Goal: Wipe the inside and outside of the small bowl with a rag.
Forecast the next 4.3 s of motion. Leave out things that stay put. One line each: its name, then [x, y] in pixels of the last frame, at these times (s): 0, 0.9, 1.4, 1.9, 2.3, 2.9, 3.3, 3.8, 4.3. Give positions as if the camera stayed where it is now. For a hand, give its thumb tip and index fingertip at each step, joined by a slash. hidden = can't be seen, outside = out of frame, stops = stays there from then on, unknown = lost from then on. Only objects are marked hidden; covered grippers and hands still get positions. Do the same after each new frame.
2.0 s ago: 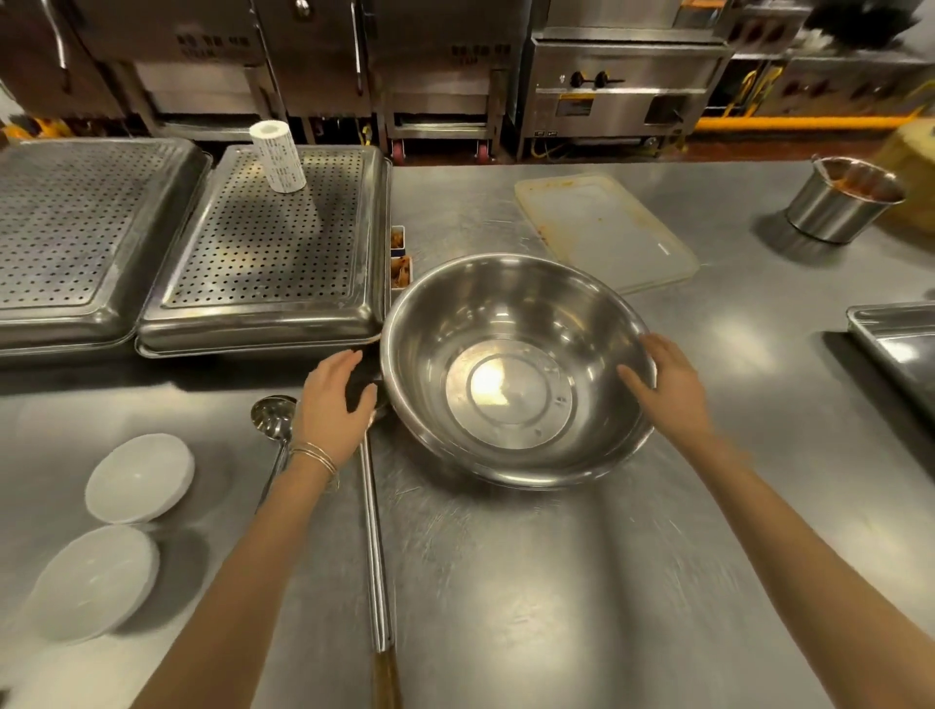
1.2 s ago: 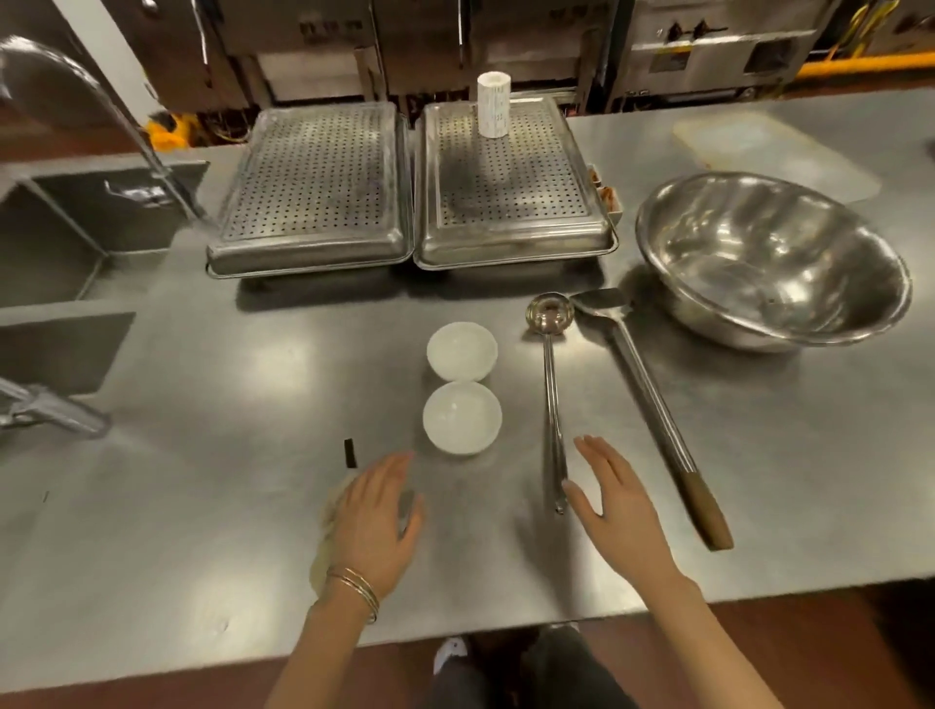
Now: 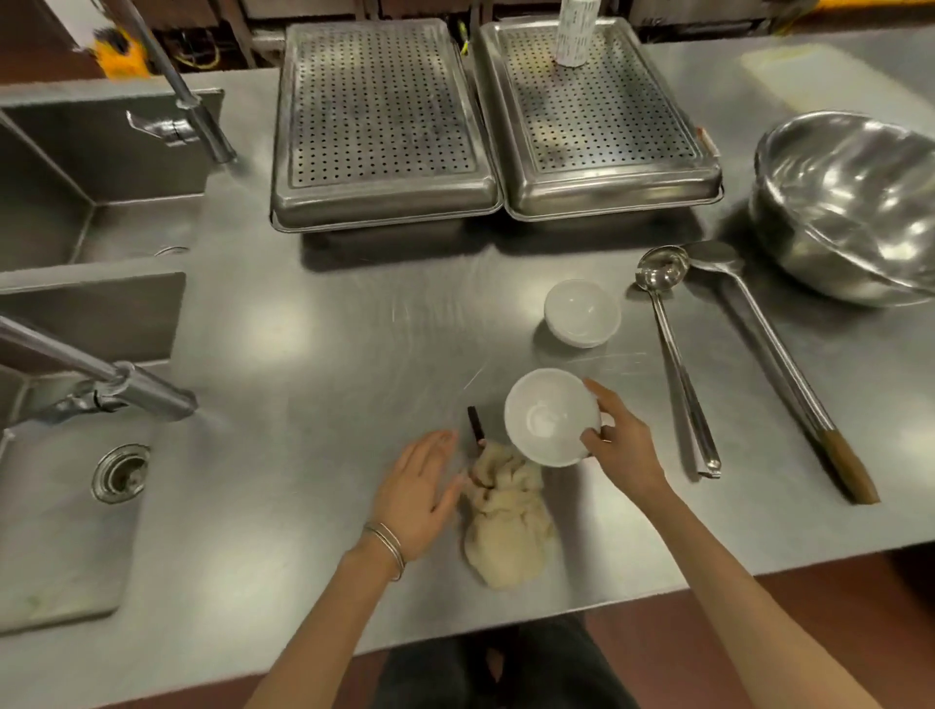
small white bowl: [552, 417] [410, 484] [407, 502] [432, 486] [430, 476] [446, 477] [463, 482] [448, 468] [471, 479]
beige rag: [507, 517] [507, 517] [503, 515] [516, 476] [492, 502] [488, 521] [498, 528] [491, 507] [503, 529]
left hand: [466, 472]/[456, 435] [389, 504]/[375, 454] [384, 519]/[372, 469] [415, 498]/[391, 453] [403, 476]/[386, 439] [412, 470]/[407, 433] [438, 457]/[441, 433] [423, 465]/[411, 438] [446, 443]/[458, 421]
right hand: [587, 436]/[582, 381] [505, 468]/[506, 448] [545, 473]/[536, 465] [556, 425]/[545, 419] [539, 427]/[528, 410] [464, 486]/[470, 451] [475, 481]/[478, 472] [468, 478]/[486, 436] [485, 471]/[493, 464]

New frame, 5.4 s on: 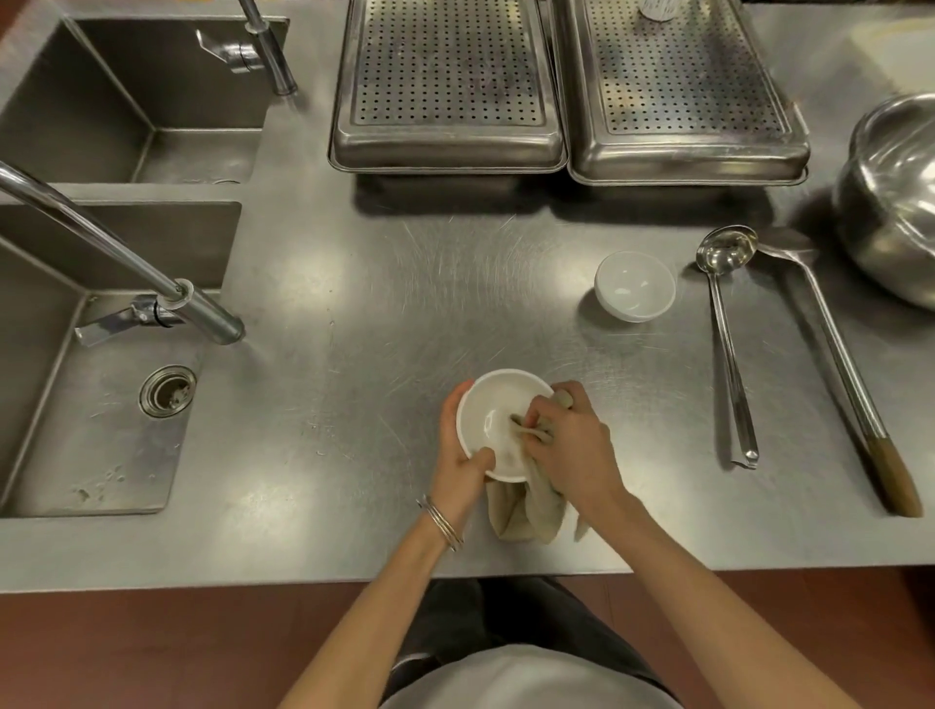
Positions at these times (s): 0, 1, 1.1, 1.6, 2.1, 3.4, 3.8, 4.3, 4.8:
small white bowl: [503, 424] [499, 411] [503, 422] [497, 422] [511, 409] [503, 421] [497, 409] [519, 405] [498, 393]
beige rag: [529, 485] [524, 478] [526, 486] [524, 481] [531, 477] [541, 477] [543, 481] [550, 478] [556, 452]
left hand: [502, 455]/[479, 388] [509, 447]/[470, 378] [502, 453]/[479, 383] [499, 454]/[473, 382] [512, 446]/[488, 372] [479, 447]/[485, 376] [483, 440]/[476, 360] [517, 461]/[515, 405] [504, 421]/[497, 407]
right hand: [521, 427]/[530, 423] [513, 415]/[522, 416] [512, 423]/[525, 421] [517, 412]/[528, 415] [533, 405]/[543, 405] [545, 408]/[552, 402] [532, 426]/[547, 422] [554, 412]/[566, 404] [572, 380]/[583, 373]

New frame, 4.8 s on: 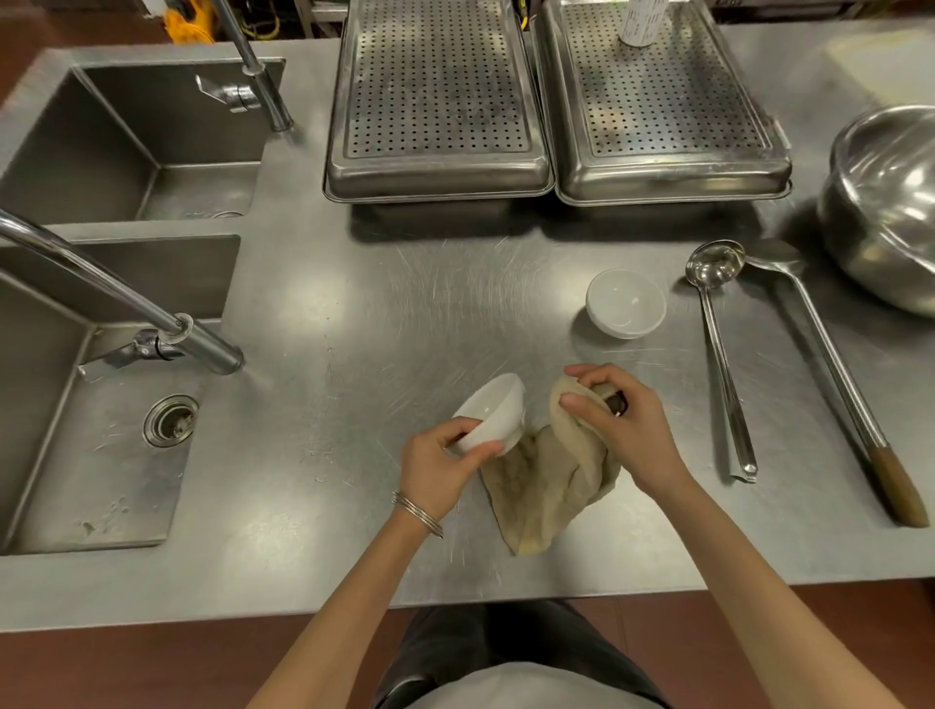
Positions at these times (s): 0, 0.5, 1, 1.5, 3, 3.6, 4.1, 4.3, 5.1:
small white bowl: [491, 415] [500, 431] [509, 439] [526, 453] [515, 425] [504, 422] [497, 409] [484, 412] [548, 405]
beige rag: [549, 474] [529, 489] [531, 492] [555, 499] [543, 487] [543, 478] [531, 480] [545, 487] [569, 480]
left hand: [498, 443]/[490, 430] [525, 435]/[521, 427] [510, 444]/[507, 434] [521, 453]/[524, 435] [512, 435]/[510, 409] [501, 423]/[496, 390] [498, 417]/[489, 394] [482, 433]/[474, 406] [519, 450]/[507, 354]
right hand: [562, 400]/[573, 393] [518, 408]/[518, 402] [528, 391]/[527, 392] [534, 388]/[542, 394] [534, 385]/[528, 374] [534, 361]/[528, 367] [542, 398]/[532, 367] [562, 430]/[559, 409] [593, 427]/[591, 371]

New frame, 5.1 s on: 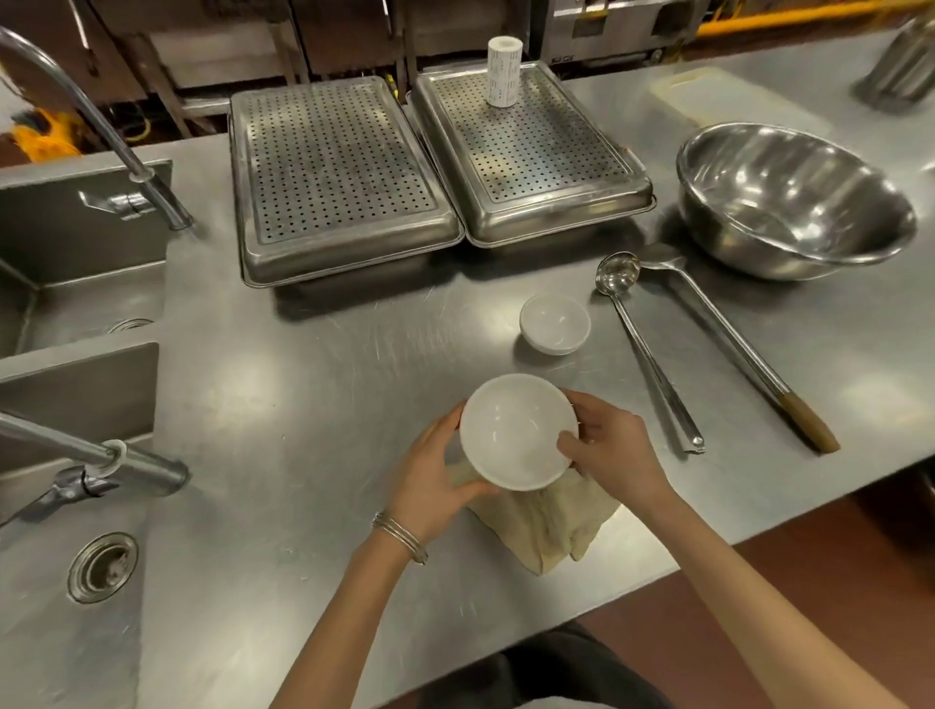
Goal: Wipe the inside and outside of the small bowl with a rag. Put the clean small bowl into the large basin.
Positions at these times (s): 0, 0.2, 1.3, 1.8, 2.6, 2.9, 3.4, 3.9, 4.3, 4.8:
small white bowl: [519, 431] [571, 403] [796, 200] [748, 220] stops
small white bowl: [555, 323] [555, 323] [555, 323] [555, 323] [555, 323] [555, 323] [555, 323] [556, 322] [565, 350] [535, 454]
left hand: [504, 481]/[470, 395] [559, 451]/[529, 368] [827, 234]/[780, 216] [799, 252]/[768, 245] [771, 276]/[755, 247] [666, 399]/[647, 361] [538, 463]/[524, 431] [549, 455]/[535, 452] [542, 457]/[527, 455] [502, 469]/[490, 435]
right hand: [563, 441]/[548, 390] [616, 416]/[603, 368] [826, 204]/[820, 192] [775, 224]/[767, 214] [812, 252]/[801, 221] [725, 367]/[701, 335] [622, 398]/[617, 380] [575, 329]/[586, 307] [593, 359]/[589, 328] [572, 457]/[550, 413]

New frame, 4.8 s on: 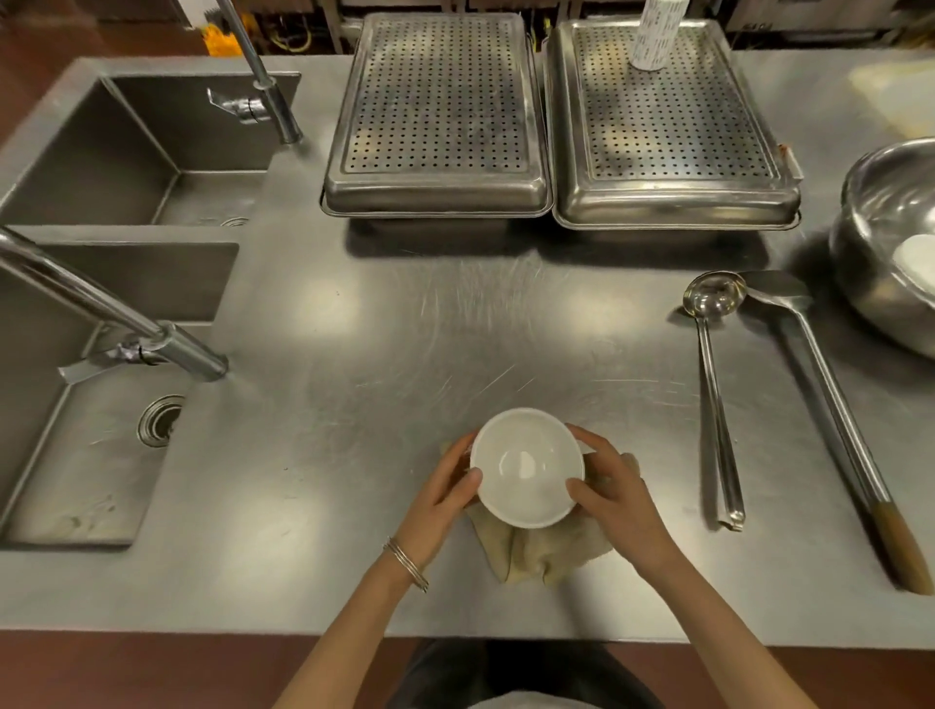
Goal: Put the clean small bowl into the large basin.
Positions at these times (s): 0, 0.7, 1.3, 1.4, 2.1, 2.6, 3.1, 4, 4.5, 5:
small white bowl: [527, 468] [460, 509] [480, 482] [491, 493] [505, 482] [499, 474] [507, 481] [525, 467] [495, 451] [502, 448]
beige rag: [541, 538] [553, 521] [502, 518] [509, 531] [515, 536] [509, 534] [517, 529] [525, 534] [541, 526] [552, 521]
left hand: [485, 471]/[487, 431] [428, 518]/[422, 474] [454, 495]/[447, 441] [463, 501]/[458, 445] [472, 485]/[465, 440] [469, 468]/[469, 425] [476, 477]/[477, 432] [496, 460]/[495, 422] [461, 451]/[458, 415] [467, 443]/[463, 407]
right hand: [565, 486]/[560, 431] [606, 500]/[609, 483] [490, 484]/[479, 469] [485, 490]/[475, 482] [520, 550]/[495, 524] [478, 502]/[459, 496] [506, 496]/[481, 464] [520, 487]/[509, 484] [560, 464]/[542, 457] [576, 462]/[570, 448]

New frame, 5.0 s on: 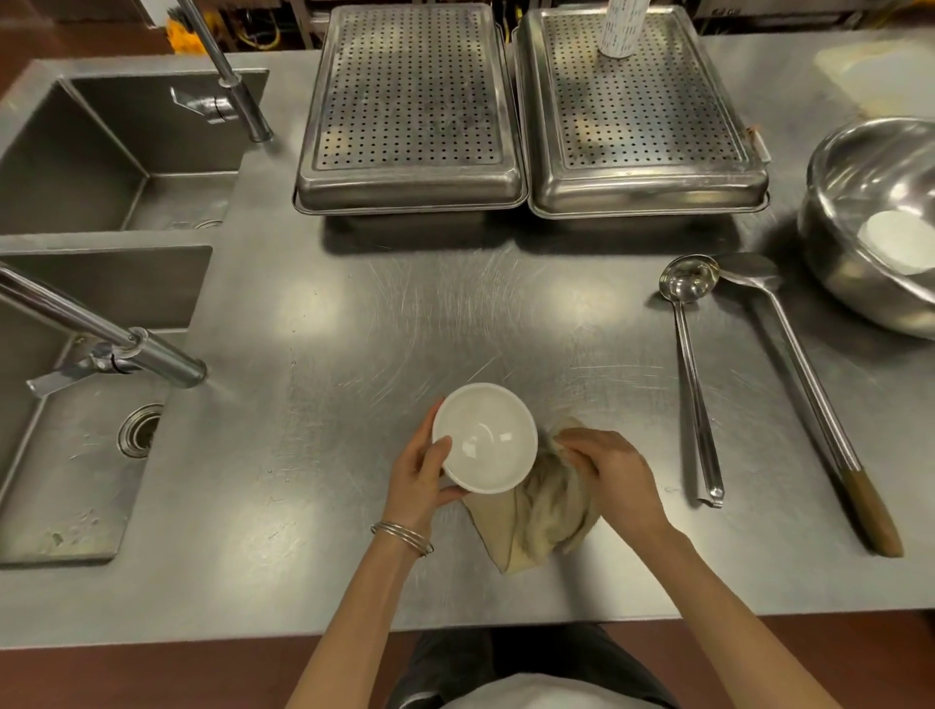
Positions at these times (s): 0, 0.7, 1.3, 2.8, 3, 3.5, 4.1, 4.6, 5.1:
small white bowl: [485, 439] [518, 463] [497, 460] [500, 437] [508, 445] [499, 473] [513, 441] [509, 464] [530, 419]
beige rag: [538, 507] [548, 524] [554, 504] [553, 470] [559, 478] [559, 488] [553, 482] [569, 480] [566, 482]
left hand: [449, 435]/[445, 400] [527, 506]/[523, 458] [479, 463]/[480, 441] [486, 464]/[484, 439] [487, 478]/[486, 455] [503, 471]/[511, 456] [511, 466]/[510, 436] [511, 464]/[516, 439] [527, 467]/[520, 412]
right hand: [559, 448]/[553, 435] [539, 494]/[546, 469] [579, 464]/[588, 443] [559, 424]/[550, 413] [557, 428]/[546, 421] [524, 447]/[517, 439] [544, 414]/[540, 382] [527, 409]/[523, 403] [583, 380]/[573, 378]

